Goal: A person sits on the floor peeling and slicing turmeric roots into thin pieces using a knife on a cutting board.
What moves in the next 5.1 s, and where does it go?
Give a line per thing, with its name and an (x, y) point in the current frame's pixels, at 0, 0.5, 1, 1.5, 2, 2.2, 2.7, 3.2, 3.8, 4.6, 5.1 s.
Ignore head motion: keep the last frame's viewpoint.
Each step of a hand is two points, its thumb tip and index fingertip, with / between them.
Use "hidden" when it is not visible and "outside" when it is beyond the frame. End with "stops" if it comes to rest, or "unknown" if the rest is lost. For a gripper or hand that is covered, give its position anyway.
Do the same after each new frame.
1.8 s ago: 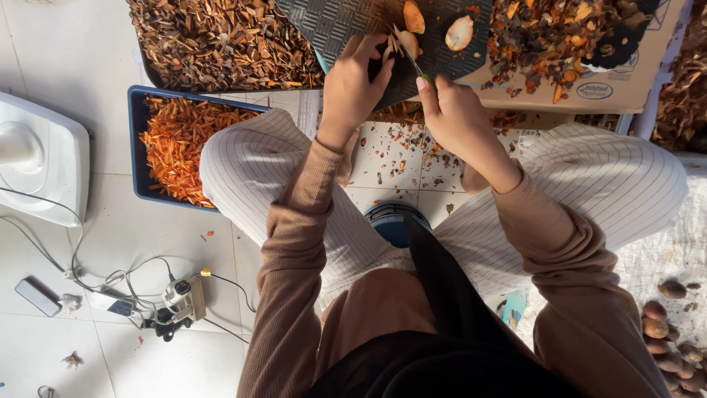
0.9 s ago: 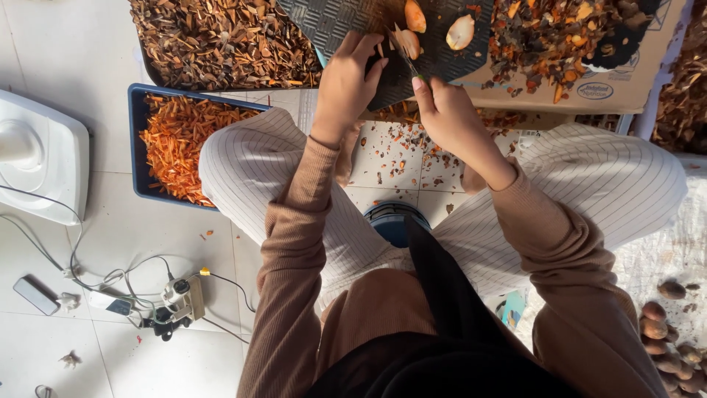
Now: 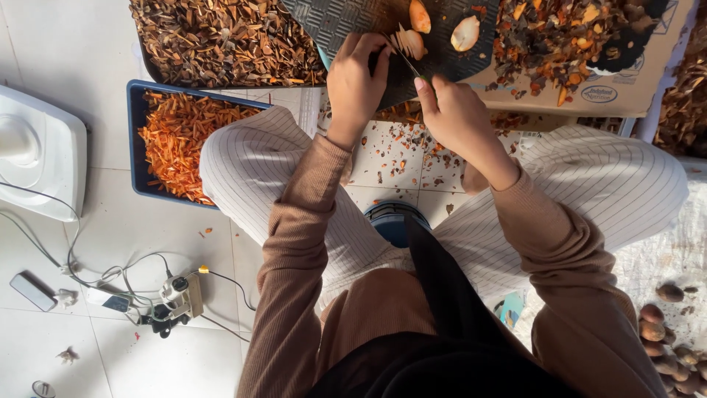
green-handled knife: (413, 69) (414, 72) (408, 74) (421, 79) (418, 87) (417, 83) (422, 75) (427, 59) (443, 53) (416, 74) (420, 58)
orange root wedge: (420, 15) (420, 15) (420, 15) (420, 15) (416, 14) (417, 6) (369, 28) (385, 42) (382, 43) (377, 45) (372, 16)
pale peeled root piece: (391, 45) (393, 44) (389, 46) (388, 45) hidden hidden hidden hidden hidden (337, 7) (335, 11)
bunch of thin root slices: (411, 43) (411, 43) (411, 43) (411, 43) (411, 43) (411, 43) (411, 43) (411, 43) (419, 43) (401, 39) (397, 34)
left hand: (383, 51)/(382, 43) (385, 52)/(385, 50) (380, 54)/(381, 48) (355, 47)/(369, 12) (415, 33)/outside (418, 18)/outside (371, 38)/(365, 14) (381, 61)/(376, 25) (420, 55)/(412, 25) (336, 23)/outside (334, 26)/outside
right hand: (420, 84)/(437, 107) (417, 84)/(431, 105) (414, 87)/(426, 98) (430, 92)/(439, 113) (418, 92)/(433, 112) (419, 93)/(434, 112) (428, 88)/(439, 109) (429, 80)/(438, 101) (441, 70)/(450, 87) (415, 85)/(431, 106) (420, 62)/(446, 87)

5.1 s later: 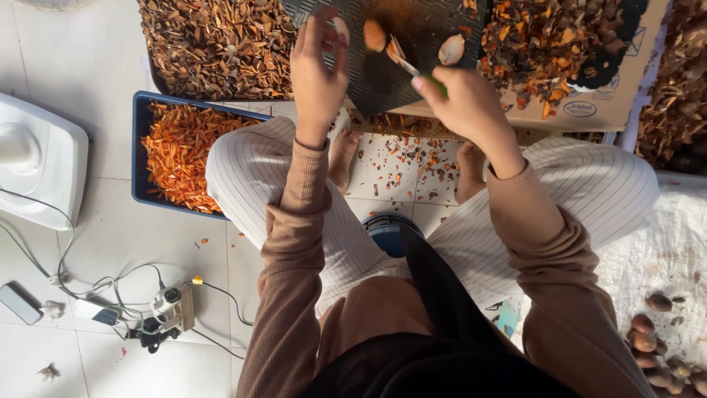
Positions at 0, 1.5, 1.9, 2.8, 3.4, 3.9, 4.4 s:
green-handled knife: (418, 74) (419, 66) (418, 72) (401, 95) (399, 93) (397, 97) (393, 96)
pale peeled root piece: (340, 30) (377, 77) (373, 68) (379, 75) stops
left hand: (339, 44)/(336, 9) (367, 75)/(373, 74) (386, 70)/(360, 62) (377, 87)/(373, 56) (384, 83)/(378, 70) stops
right hand: (417, 78)/(442, 101) (423, 77)/(435, 84) (422, 83)/(438, 94) (411, 108)/(417, 123) (405, 112)/(412, 120) (401, 115)/(410, 122) (399, 109)/(410, 115)

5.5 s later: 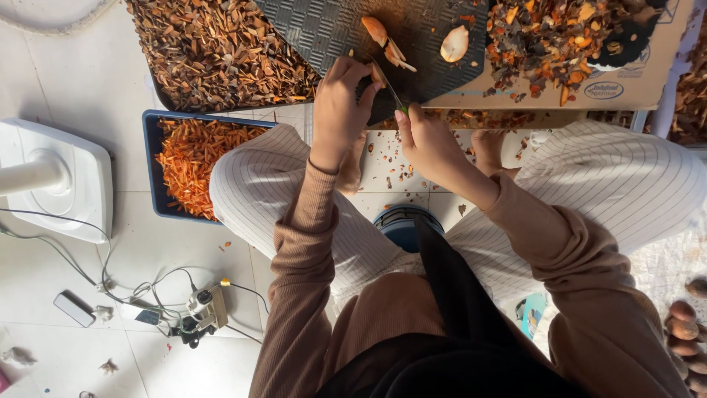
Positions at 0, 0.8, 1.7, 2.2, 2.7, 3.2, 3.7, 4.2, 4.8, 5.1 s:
green-handled knife: (395, 98) (388, 98) (398, 93) (399, 96) (428, 69) (408, 82) stops
pale peeled root piece: (376, 75) (372, 76) (372, 67) (369, 62) (371, 64) (375, 73) (375, 78) (375, 69) (361, 71) (381, 78)
left hand: (376, 88)/(370, 76) (373, 90)/(372, 78) (367, 70)/(369, 51) (402, 84)/(386, 59) (376, 83)/(367, 45) (372, 74)/(368, 63) (362, 78)/(367, 62) (374, 67)/(366, 64) (368, 74)/(358, 54) (375, 78)/(377, 66)
right hand: (399, 117)/(408, 127) (393, 115)/(404, 120) (406, 107)/(422, 111) (409, 106)/(421, 100) (431, 91)/(438, 95) (407, 97)/(423, 104) (410, 100)/(417, 106) stops

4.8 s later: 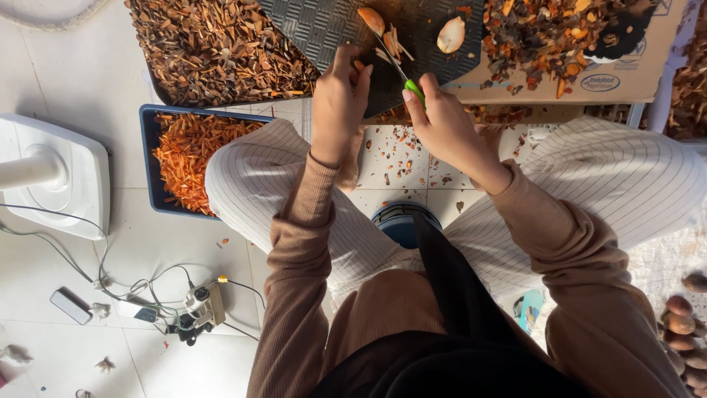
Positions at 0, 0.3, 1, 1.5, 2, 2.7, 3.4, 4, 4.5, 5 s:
green-handled knife: (404, 76) (404, 77) (395, 71) (392, 73) (393, 76) (390, 77) (386, 75) (399, 85) (417, 70) (416, 68)
pale peeled root piece: (359, 66) (380, 73) (374, 64) stops
left hand: (366, 70)/(357, 49) (373, 73)/(375, 61) (377, 61)/(360, 68) (370, 66)/(364, 65) (369, 68)/(364, 65) (367, 72)/(369, 70) (367, 72)/(369, 68) (364, 69)/(364, 62) (377, 64)/(362, 48) (370, 70)/(365, 55)
right hand: (408, 96)/(417, 98) (409, 97)/(414, 101) (404, 88)/(416, 103) (401, 89)/(416, 105) (402, 94)/(414, 105) (399, 93)/(411, 103) (396, 87)/(407, 94) (406, 101)/(414, 105) (421, 83)/(438, 107) (420, 82)/(437, 104)

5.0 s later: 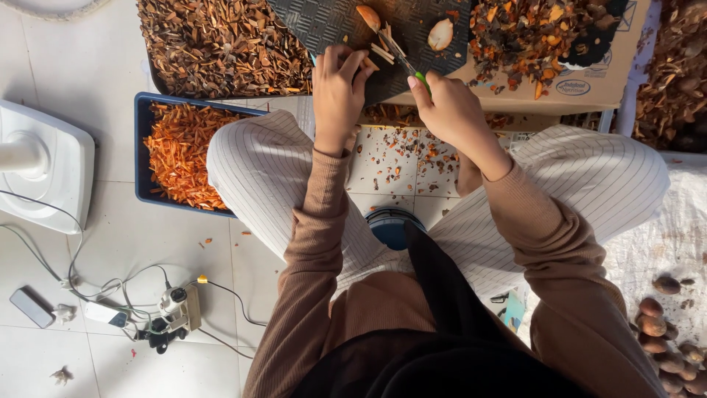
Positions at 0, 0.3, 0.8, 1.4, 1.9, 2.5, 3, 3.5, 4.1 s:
green-handled knife: (410, 69) (406, 71) (406, 71) (413, 68) (406, 75) (398, 75) (397, 76) (398, 78) (408, 77)
pale peeled root piece: (369, 63) (369, 66) (362, 49) (379, 57) stops
left hand: (367, 68)/(363, 54) (361, 77)/(366, 56) (359, 54)/(358, 47) (377, 58)/(378, 49) (383, 62)/(363, 48) (381, 67)/(369, 47) (382, 68)/(371, 48) stops
right hand: (413, 81)/(428, 103) (410, 86)/(425, 102) (409, 83)/(423, 102) (417, 81)/(431, 96) (411, 87)/(426, 106) (405, 85)/(421, 104) (404, 89)/(420, 99) (403, 90)/(414, 99) (415, 89)/(427, 101)

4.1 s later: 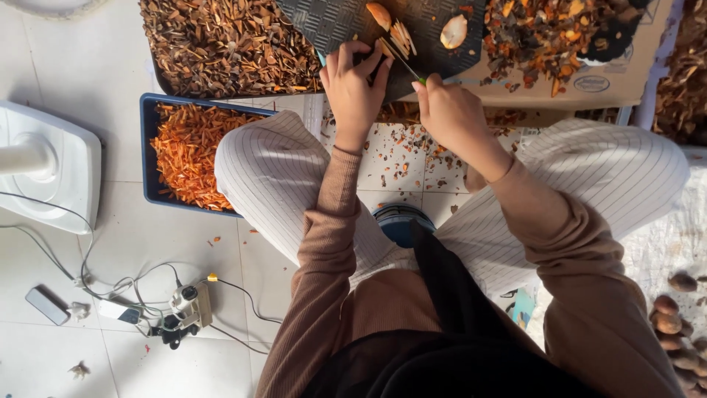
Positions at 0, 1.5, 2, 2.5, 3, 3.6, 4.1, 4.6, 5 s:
green-handled knife: (413, 73) (401, 76) (409, 86) (411, 69) (404, 80) (399, 82) (404, 79) (411, 77) (422, 77)
pale peeled root piece: (384, 49) (383, 50) (386, 52) (384, 54) (383, 56) (382, 56) (382, 57) (364, 61) (366, 70)
left hand: (387, 60)/(379, 44) (382, 64)/(380, 51) (385, 65)/(383, 52) (385, 66)/(382, 54) (384, 66)/(380, 53) (382, 76)/(381, 55) (380, 75)/(379, 55) (360, 58)/(361, 34) (371, 88)/(358, 54)
right hand: (420, 85)/(432, 98) (405, 88)/(416, 98) (418, 98)/(432, 106) (417, 82)/(429, 98) (408, 92)/(420, 104) (402, 93)/(414, 105) (410, 91)/(418, 104) (418, 88)/(432, 97) (428, 88)/(443, 99)

